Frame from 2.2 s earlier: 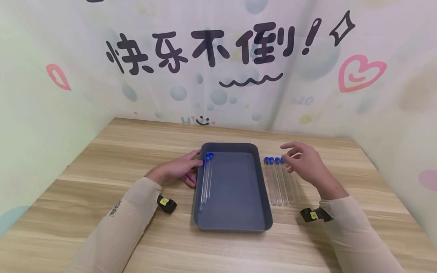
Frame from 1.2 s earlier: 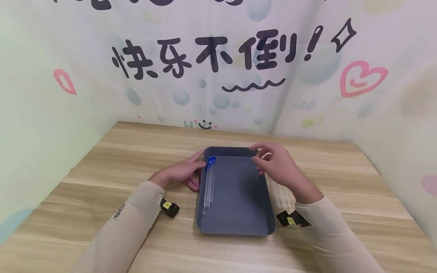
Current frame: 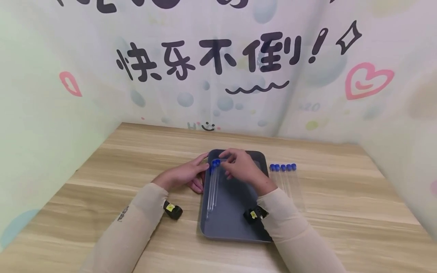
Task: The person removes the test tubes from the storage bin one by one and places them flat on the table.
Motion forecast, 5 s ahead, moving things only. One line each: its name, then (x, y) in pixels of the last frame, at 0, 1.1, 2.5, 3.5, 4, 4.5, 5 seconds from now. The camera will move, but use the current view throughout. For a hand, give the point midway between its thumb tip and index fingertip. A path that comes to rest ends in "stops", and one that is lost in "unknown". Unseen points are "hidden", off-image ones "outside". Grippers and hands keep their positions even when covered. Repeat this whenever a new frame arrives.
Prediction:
clear test tube with blue cap: (215, 184) (215, 184) (215, 186) (222, 172) (228, 166) (243, 166) (272, 169)
right hand: (219, 161) (215, 167) (216, 169) (225, 152) (230, 143) (245, 142) (273, 146)

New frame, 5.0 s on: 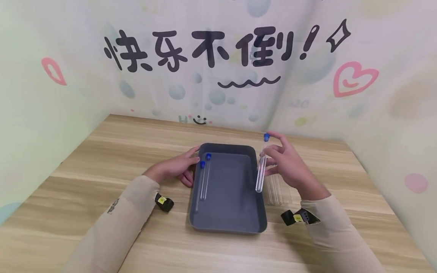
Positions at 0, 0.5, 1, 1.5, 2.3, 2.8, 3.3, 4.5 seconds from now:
clear test tube with blue cap: (262, 163) (280, 168) (289, 166) (293, 171) (294, 179) (295, 181) stops
right hand: (264, 141) (281, 148) (288, 148) (291, 153) (291, 162) (289, 166) (288, 168) (285, 158)

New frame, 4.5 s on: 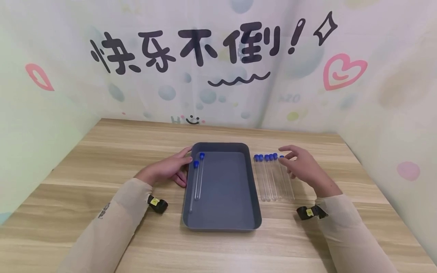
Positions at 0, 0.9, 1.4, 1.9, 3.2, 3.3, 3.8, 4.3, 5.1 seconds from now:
right hand: (277, 154) (234, 150) (217, 148) (206, 148) (201, 158) (200, 158) (200, 162) stops

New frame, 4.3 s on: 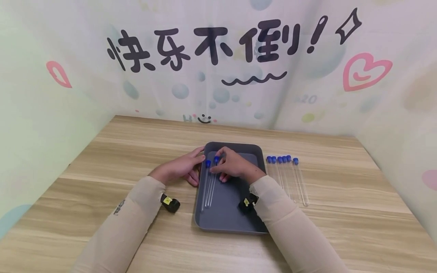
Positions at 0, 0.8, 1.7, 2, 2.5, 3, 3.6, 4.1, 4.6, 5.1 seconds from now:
clear test tube with blue cap: (212, 180) (215, 181) (215, 180) (215, 179) (226, 180) (257, 176) (287, 173) (304, 173) (308, 176) (310, 180)
right hand: (213, 163) (214, 162) (211, 158) (209, 156) (219, 155) (250, 150) (283, 148) (300, 148) (304, 154) (305, 160)

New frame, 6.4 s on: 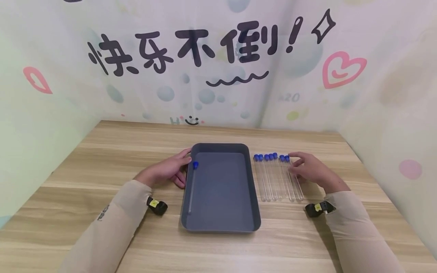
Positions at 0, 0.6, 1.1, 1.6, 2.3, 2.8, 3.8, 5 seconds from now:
right hand: (287, 162) (287, 163) (287, 158) (281, 151) (266, 154) (252, 157) (208, 152) (194, 168)

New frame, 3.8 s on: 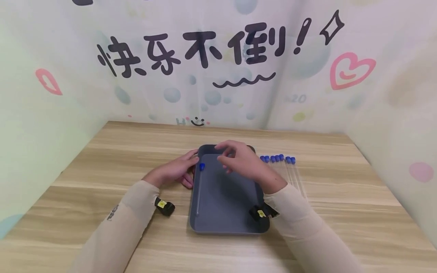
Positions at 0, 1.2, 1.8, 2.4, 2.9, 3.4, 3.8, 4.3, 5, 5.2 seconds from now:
right hand: (215, 154) (201, 168) (202, 170) (200, 172) (200, 177) (202, 176) (201, 174) (203, 166) (202, 163) (201, 160)

